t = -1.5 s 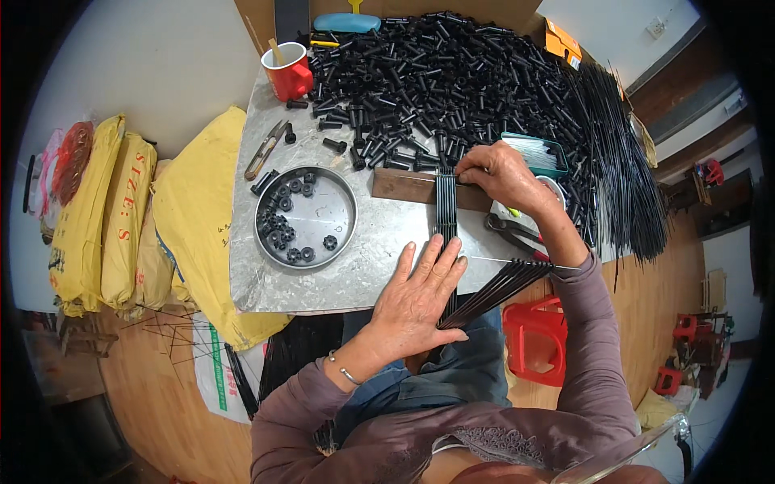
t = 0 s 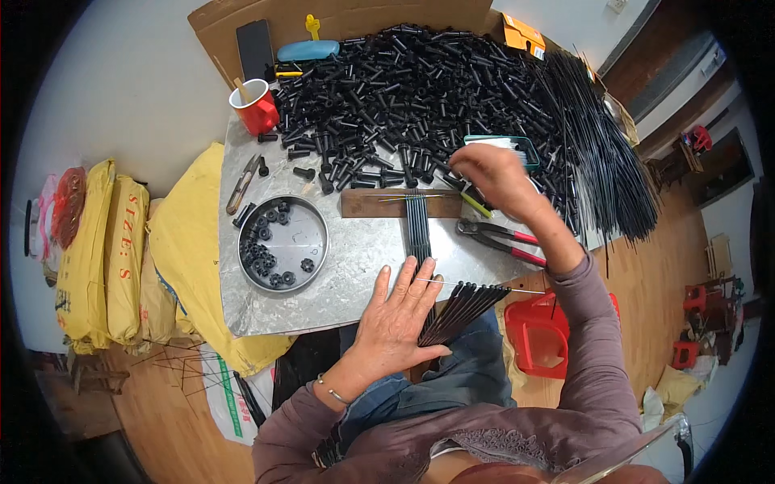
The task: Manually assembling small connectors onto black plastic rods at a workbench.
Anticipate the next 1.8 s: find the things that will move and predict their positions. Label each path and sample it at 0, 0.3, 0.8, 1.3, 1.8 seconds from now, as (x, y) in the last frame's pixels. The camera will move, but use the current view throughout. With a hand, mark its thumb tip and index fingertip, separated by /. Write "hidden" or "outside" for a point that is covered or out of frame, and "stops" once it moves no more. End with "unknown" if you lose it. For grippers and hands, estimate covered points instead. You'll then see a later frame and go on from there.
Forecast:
right hand: (466, 165)/(464, 160) (438, 188)/(434, 185) stops

